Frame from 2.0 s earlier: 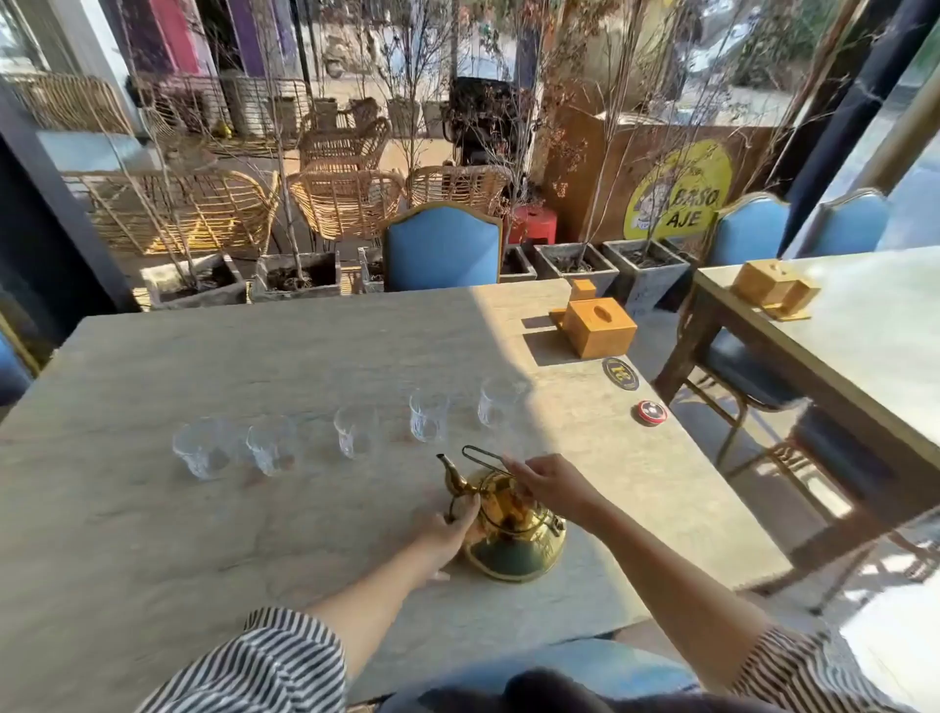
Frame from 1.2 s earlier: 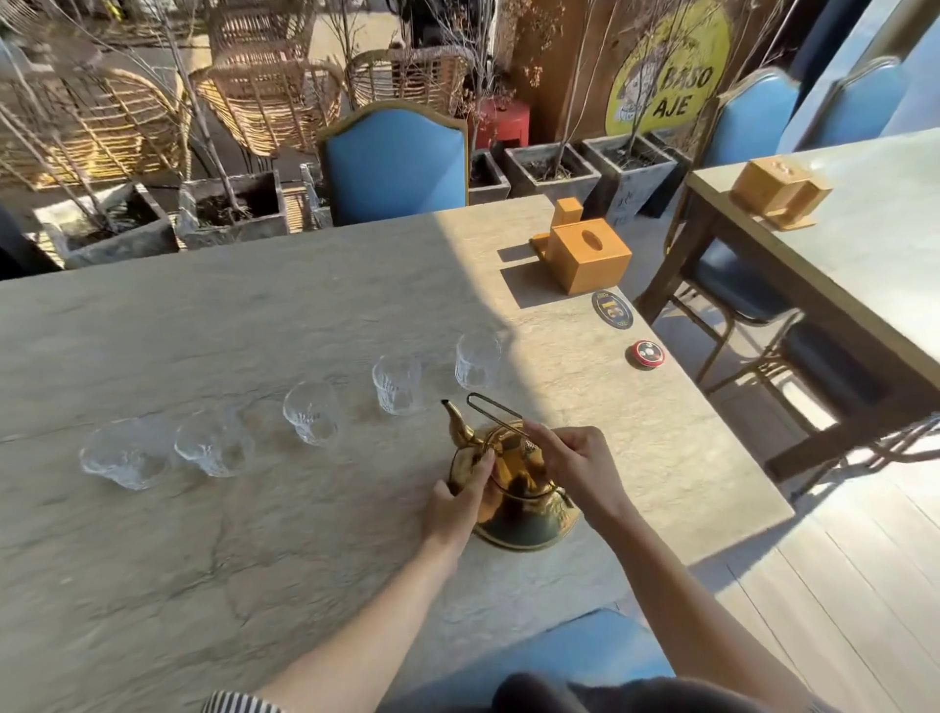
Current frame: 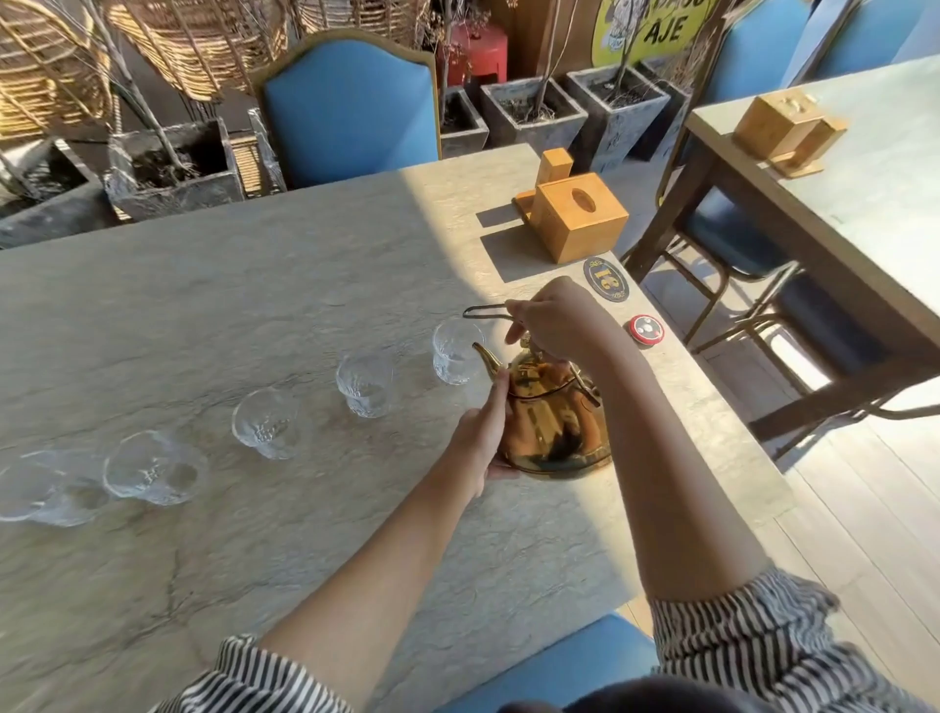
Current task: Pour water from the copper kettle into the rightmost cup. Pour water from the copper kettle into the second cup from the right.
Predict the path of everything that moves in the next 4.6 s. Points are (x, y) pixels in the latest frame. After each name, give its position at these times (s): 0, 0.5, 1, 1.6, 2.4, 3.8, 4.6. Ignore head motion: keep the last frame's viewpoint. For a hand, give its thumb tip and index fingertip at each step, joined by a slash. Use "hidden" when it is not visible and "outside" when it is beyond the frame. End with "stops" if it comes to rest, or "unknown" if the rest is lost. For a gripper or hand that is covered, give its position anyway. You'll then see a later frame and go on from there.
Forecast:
shiny copper kettle: (551, 419) (555, 411) (556, 411) (561, 414) (544, 428) (458, 465) (475, 463)
left hand: (504, 365)/(519, 412) (507, 360)/(535, 410) (509, 357)/(541, 406) (511, 357)/(537, 409) (505, 363)/(496, 407) (402, 409)/(435, 451) (411, 403)/(456, 449)
right hand: (511, 301)/(506, 340) (512, 295)/(512, 332) (506, 284)/(514, 332) (513, 279)/(520, 330) (520, 304)/(547, 366) (386, 336)/(420, 387) (396, 323)/(430, 360)

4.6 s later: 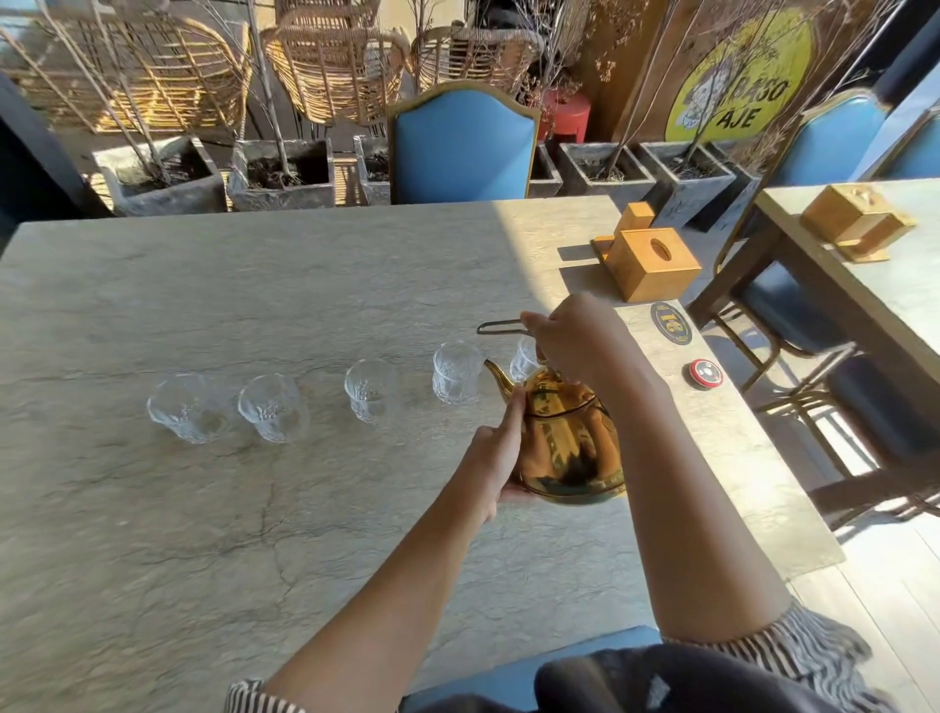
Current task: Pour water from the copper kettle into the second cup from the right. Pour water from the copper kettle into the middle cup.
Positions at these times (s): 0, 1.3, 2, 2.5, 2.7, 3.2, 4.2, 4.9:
shiny copper kettle: (567, 440) (556, 436) (544, 425) (479, 453) (472, 455) (476, 448) (495, 433) (494, 430)
left hand: (520, 380)/(539, 434) (519, 369)/(522, 426) (500, 371)/(489, 414) (434, 397)/(436, 444) (423, 401)/(436, 451) (418, 390)/(444, 444) (434, 386)/(464, 429) (437, 386)/(468, 428)
right hand: (528, 308)/(545, 345) (530, 318)/(548, 370) (519, 304)/(546, 363) (440, 340)/(468, 393) (427, 340)/(450, 389) (419, 332)/(444, 368) (418, 305)/(440, 342) (420, 296)/(445, 339)

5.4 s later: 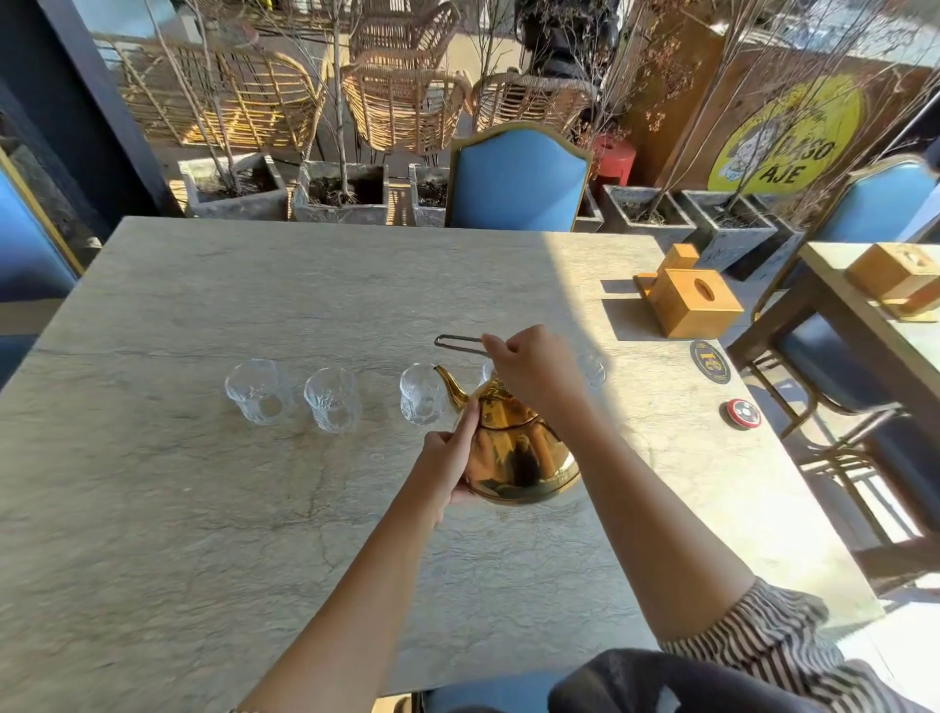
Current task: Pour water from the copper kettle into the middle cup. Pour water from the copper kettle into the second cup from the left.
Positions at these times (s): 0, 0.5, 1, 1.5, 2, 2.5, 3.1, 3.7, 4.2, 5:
shiny copper kettle: (515, 444) (499, 436) (450, 432) (428, 442) (430, 438) (433, 424) (443, 410) (443, 412) (418, 431) (363, 412)
left hand: (482, 393)/(482, 440) (468, 385)/(459, 427) (406, 383)/(410, 434) (381, 401)/(403, 449) (375, 399)/(404, 444) (374, 386)/(410, 431) (379, 374)/(423, 417) (385, 374)/(425, 420) (372, 386)/(394, 433) (308, 370)/(339, 417)
right hand: (486, 333)/(514, 375) (484, 328)/(511, 378) (423, 320)/(447, 364) (378, 329)/(390, 364) (363, 322)/(378, 352) (360, 309)/(374, 333) (359, 289)/(374, 313) (368, 292)/(385, 319) (370, 320)/(393, 364) (287, 296)/(312, 336)

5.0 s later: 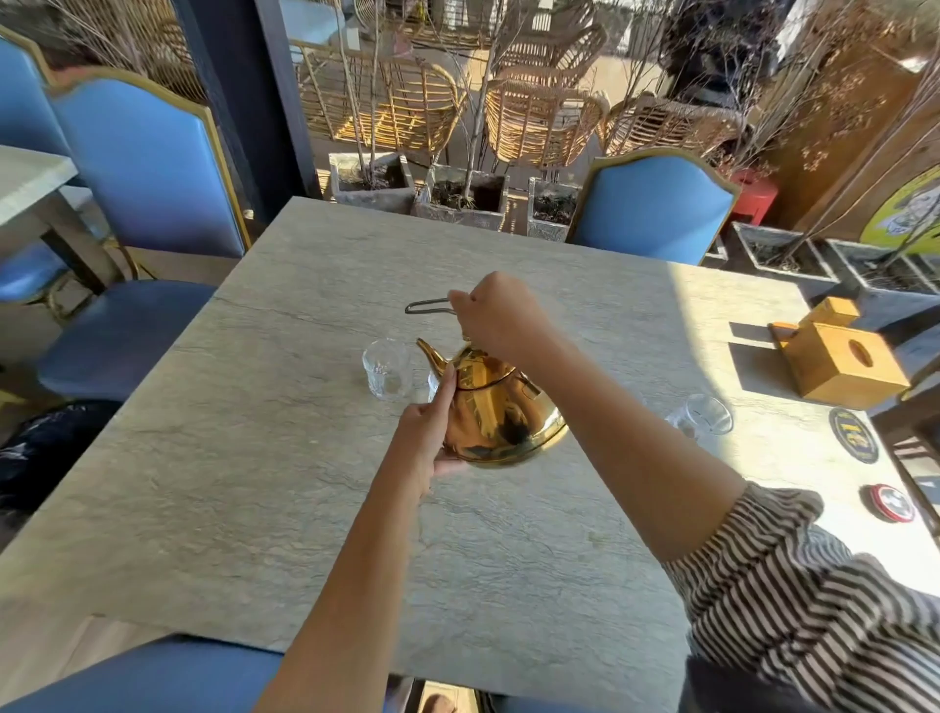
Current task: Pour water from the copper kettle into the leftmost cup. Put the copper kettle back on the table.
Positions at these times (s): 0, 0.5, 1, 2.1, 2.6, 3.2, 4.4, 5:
shiny copper kettle: (496, 407) (478, 393) (489, 382) (507, 363) (492, 387) (492, 395) (733, 564) (743, 578)
left hand: (457, 358)/(463, 407) (431, 359)/(451, 398) (439, 351)/(467, 390) (452, 337)/(485, 369) (449, 349)/(472, 390) (461, 349)/(438, 387) (719, 529)/(656, 520) (736, 546)/(663, 520)
right hand: (455, 287)/(468, 327) (425, 283)/(437, 302) (430, 276)/(436, 292) (439, 241)/(451, 275) (437, 271)/(450, 301) (470, 283)/(497, 332) (762, 495)/(792, 560) (783, 517)/(803, 581)

